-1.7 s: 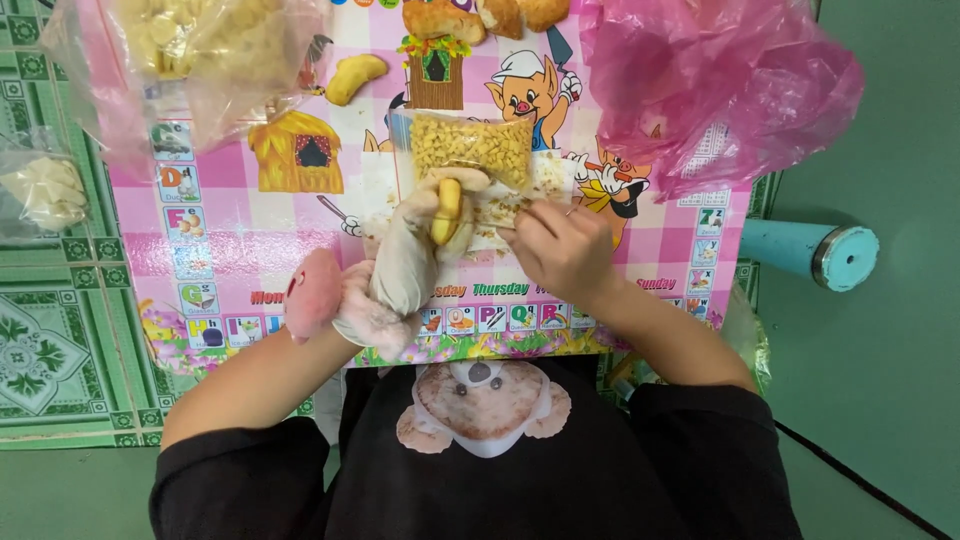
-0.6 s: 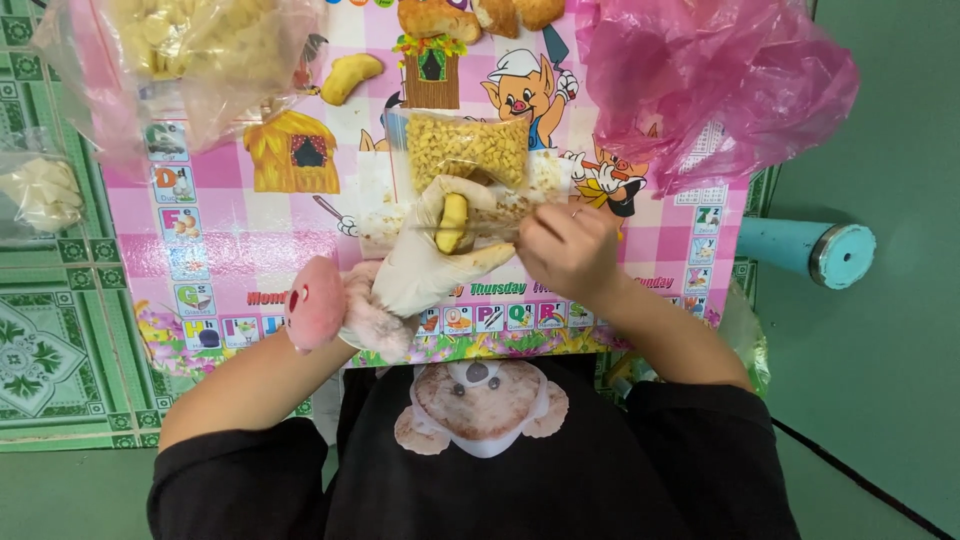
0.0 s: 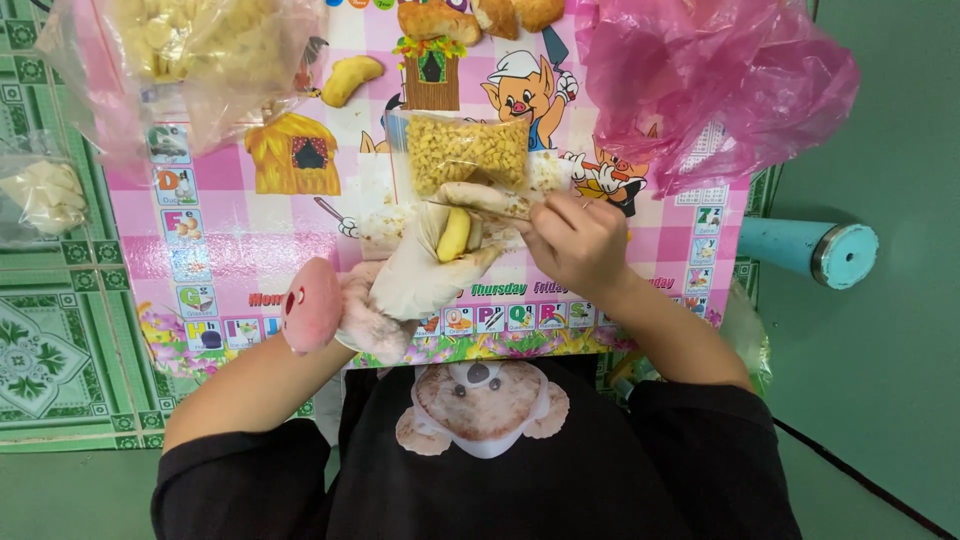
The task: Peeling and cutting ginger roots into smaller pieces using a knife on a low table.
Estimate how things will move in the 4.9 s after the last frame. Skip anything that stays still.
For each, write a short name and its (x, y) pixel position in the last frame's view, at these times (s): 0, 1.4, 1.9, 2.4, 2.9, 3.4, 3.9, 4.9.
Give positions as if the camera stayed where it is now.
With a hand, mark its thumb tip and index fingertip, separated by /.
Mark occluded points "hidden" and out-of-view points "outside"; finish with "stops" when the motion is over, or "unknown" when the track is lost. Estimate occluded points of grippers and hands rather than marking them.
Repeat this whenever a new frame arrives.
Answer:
partly peeled ginger piece: (454, 234) (450, 209) (452, 213) (451, 212) (457, 216) (454, 216) (452, 212) (455, 220)
small knife with yellow handle: (513, 219) (502, 237) (510, 226) (514, 198) (508, 231) (509, 214) (515, 197) (507, 229)
left hand: (503, 255)/(491, 223) (474, 247)/(474, 185) (480, 245)/(478, 179) (479, 245)/(480, 187) (481, 245)/(484, 189) (479, 247)/(484, 189) (480, 239)/(479, 192) (482, 250)/(485, 174)
right hand: (518, 221)/(534, 219) (510, 229)/(526, 231) (514, 223)/(531, 227) (510, 221)/(525, 225) (506, 229)/(529, 231) (499, 239)/(520, 237) (507, 228)/(524, 232) (512, 236)/(531, 239)

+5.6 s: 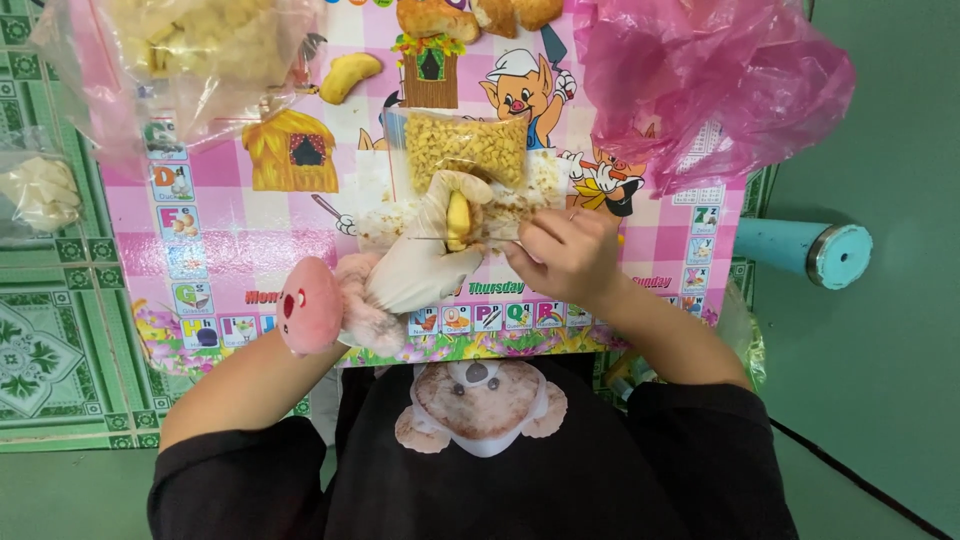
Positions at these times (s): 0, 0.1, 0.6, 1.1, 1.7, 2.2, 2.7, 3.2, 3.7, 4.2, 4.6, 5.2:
small knife with yellow handle: (504, 241) (510, 218) (509, 232) (501, 234) (497, 228) (500, 231) (504, 223) (503, 218) (501, 234) (498, 226) (508, 222) (509, 233)

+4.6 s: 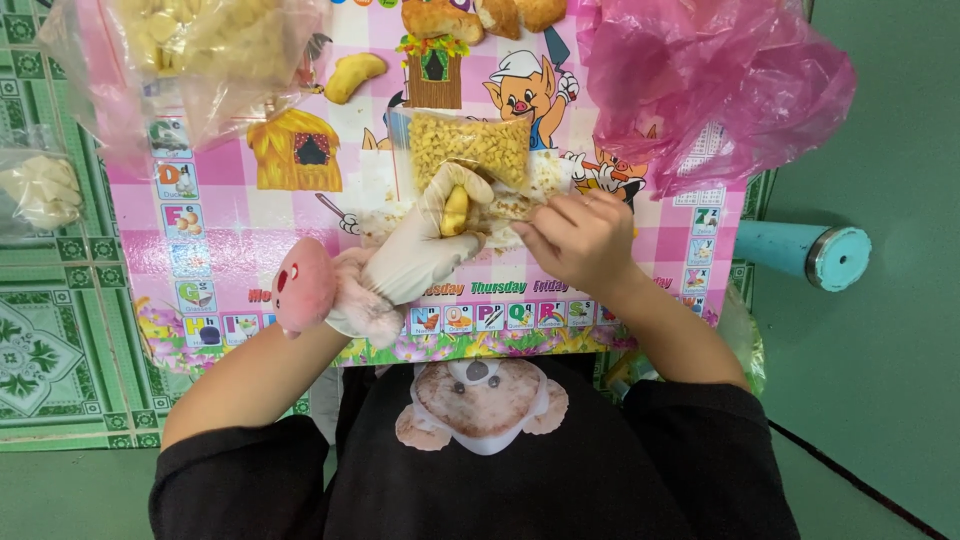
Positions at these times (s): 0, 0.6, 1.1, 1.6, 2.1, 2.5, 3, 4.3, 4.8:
small knife with yellow handle: (513, 219) (514, 230) (506, 214) (505, 229) (502, 230) (506, 210) (505, 215) (491, 236) (487, 240)
left hand: (474, 243)/(487, 195) (473, 241)/(483, 194) (472, 243)/(478, 192) (471, 222)/(444, 174) (477, 229)/(450, 193) (487, 239)/(457, 224) (445, 262)/(447, 255) (475, 249)/(487, 205) (477, 241)/(481, 196)
right hand: (512, 230)/(538, 227) (514, 231)/(536, 225) (513, 226)/(537, 228) (509, 233)/(536, 243) (509, 231)/(537, 241) (512, 226)/(538, 233) (509, 230)/(537, 235) (499, 241)/(523, 252) (496, 246)/(518, 251)

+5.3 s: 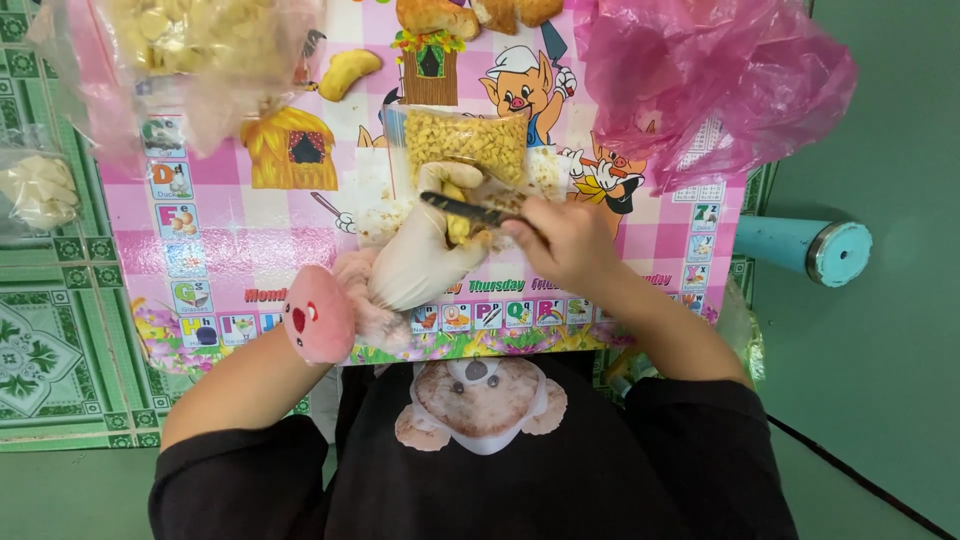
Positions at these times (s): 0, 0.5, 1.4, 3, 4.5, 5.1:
partly peeled ginger piece: (458, 219) (435, 198) (440, 211) hidden (392, 204) (434, 195)
small knife with yellow handle: (498, 218) (516, 218) (514, 211) (537, 188) (545, 171) (558, 165)
left hand: (482, 242)/(476, 204) (495, 255)/(438, 160) (499, 251)/(461, 192) (420, 272)/(444, 256) (441, 212)/(426, 200) (465, 227)/(470, 157)
right hand: (509, 223)/(529, 238) (516, 222)/(543, 219) (520, 222)/(540, 217) (541, 189)/(570, 194) (548, 181)/(572, 189) (561, 177)/(569, 179)

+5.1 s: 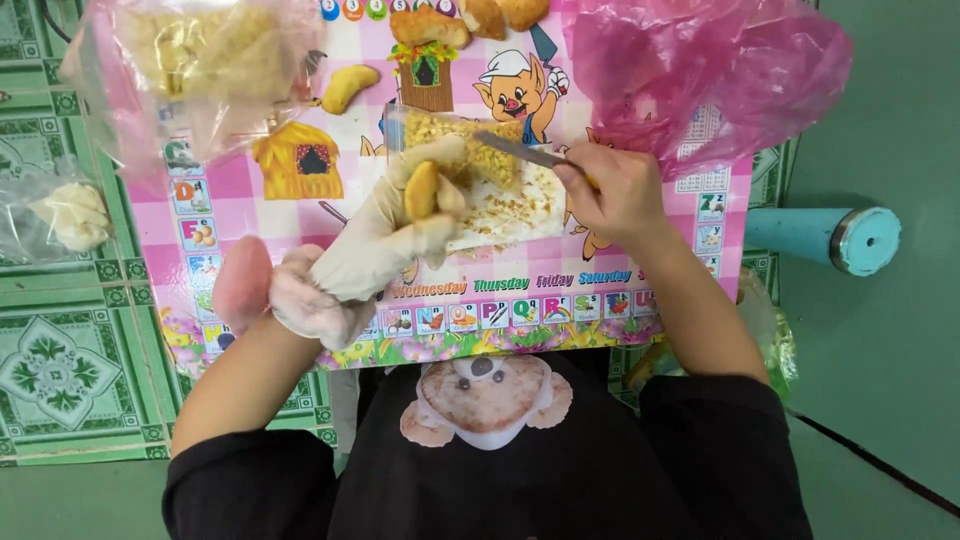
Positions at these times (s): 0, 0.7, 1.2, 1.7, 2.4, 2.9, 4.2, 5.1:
partly peeled ginger piece: (422, 192) (443, 218) (448, 215) (438, 201) (430, 202) (433, 203) (430, 200) (424, 199)
small knife with yellow handle: (550, 160) (514, 203) (504, 225) (518, 198) stops
left hand: (452, 221)/(455, 154) (427, 278)/(415, 218) (380, 319)/(372, 286) (356, 264)/(381, 269) (448, 257)/(430, 173) (456, 266)/(445, 154) (394, 268)/(399, 218) (421, 243)/(440, 158)
right hand: (554, 171)/(564, 174) (516, 215)/(527, 214) (513, 217)/(524, 218) (514, 214)/(528, 209) (515, 209)/(527, 205) (516, 206)/(530, 203) stops

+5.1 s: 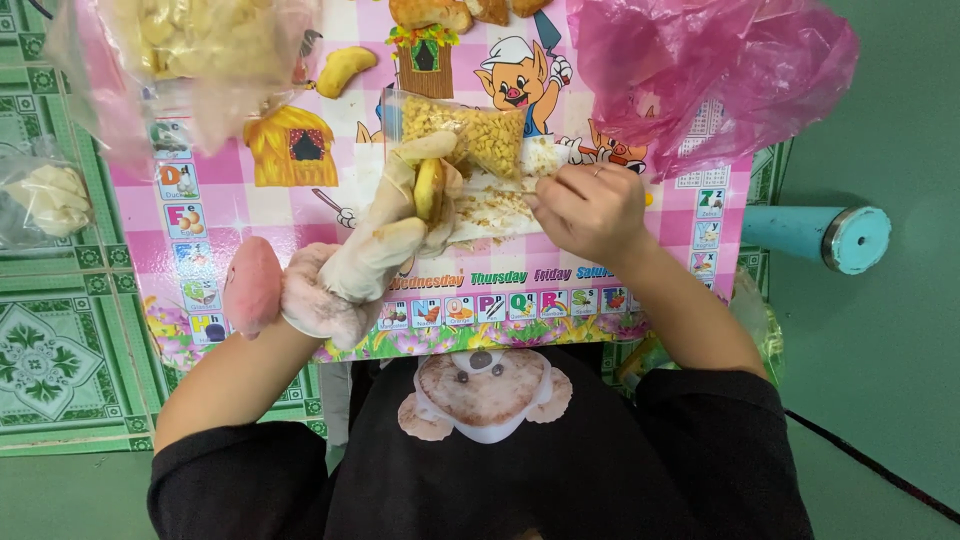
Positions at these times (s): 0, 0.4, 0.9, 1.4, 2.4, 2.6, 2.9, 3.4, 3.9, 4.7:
small knife with yellow handle: (523, 192) (520, 199) (518, 189) (508, 191) (504, 198) (500, 209) (500, 206) (489, 228) (500, 204) (500, 209)
left hand: (425, 237)/(446, 148) (392, 221)/(441, 142) (396, 179)/(446, 144) (364, 173)/(445, 153) (361, 176)/(449, 154) (368, 177)/(451, 156) (372, 179)/(452, 153) (374, 176)/(455, 156) (357, 172)/(447, 153) (360, 164)/(448, 152)
right hand: (530, 197)/(541, 196) (523, 201)/(533, 201) (517, 200)/(528, 199) (511, 204)/(521, 203) (507, 205)/(517, 203) (503, 210)/(516, 206) (505, 204)/(517, 202) (501, 217)/(512, 214) stops

